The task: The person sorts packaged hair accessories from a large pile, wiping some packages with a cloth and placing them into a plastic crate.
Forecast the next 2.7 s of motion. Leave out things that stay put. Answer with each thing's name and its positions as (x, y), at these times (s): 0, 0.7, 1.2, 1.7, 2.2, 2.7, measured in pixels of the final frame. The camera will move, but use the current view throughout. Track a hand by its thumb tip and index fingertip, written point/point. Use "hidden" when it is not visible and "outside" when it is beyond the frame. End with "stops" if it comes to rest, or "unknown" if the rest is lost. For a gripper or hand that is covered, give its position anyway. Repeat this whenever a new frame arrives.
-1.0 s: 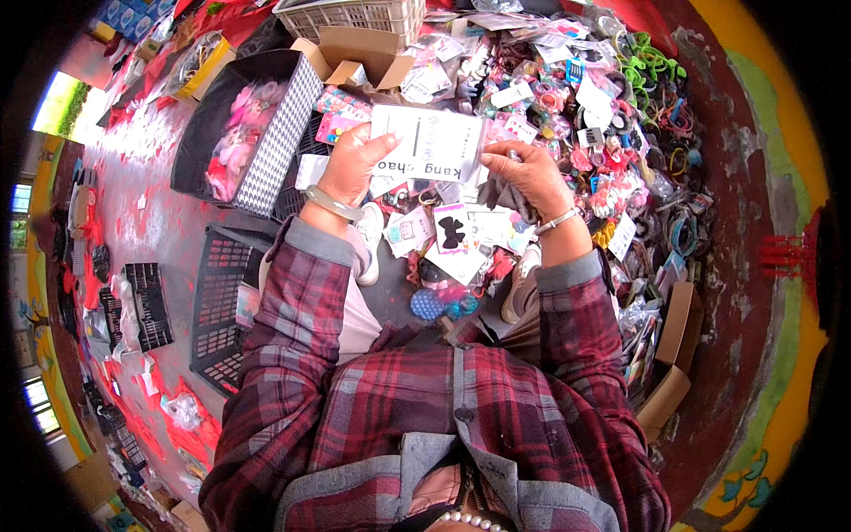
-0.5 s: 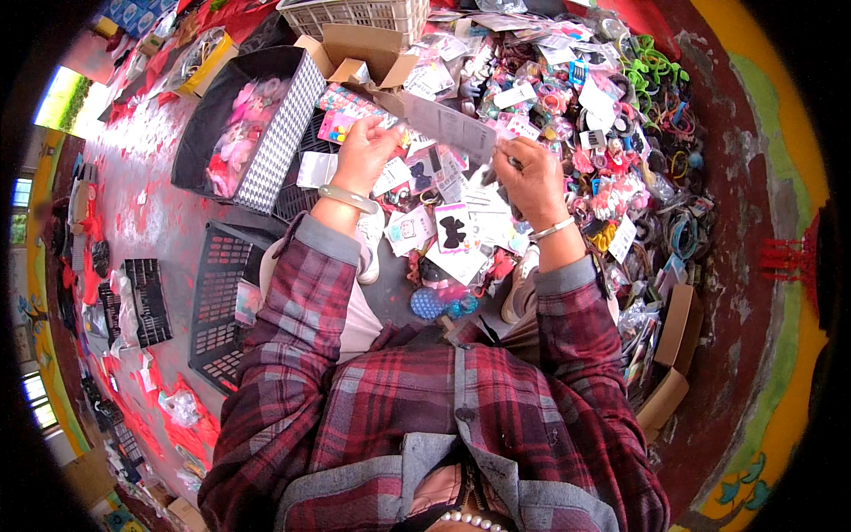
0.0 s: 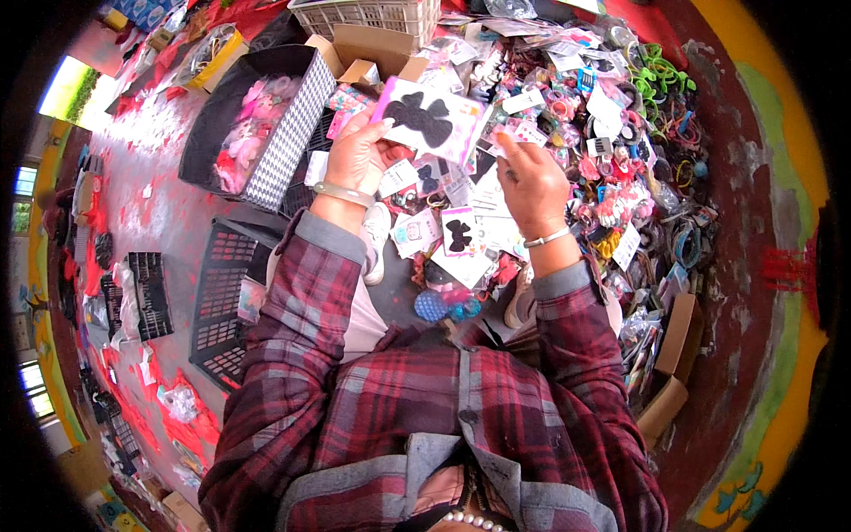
packaged black bow on a pink and white card: (428, 120) (465, 131) (459, 143) (451, 151) (442, 169) (419, 154)
left hand: (388, 122)/(394, 101) (448, 163)/(413, 90) (448, 189)/(432, 106) (440, 189)/(430, 114) (430, 203)/(422, 136) (416, 197)/(393, 124)
right hand: (507, 159)/(503, 139) (495, 154)/(487, 169) (478, 164)/(475, 180) (488, 161)/(478, 172) (488, 167)/(489, 156) (497, 154)/(486, 148)

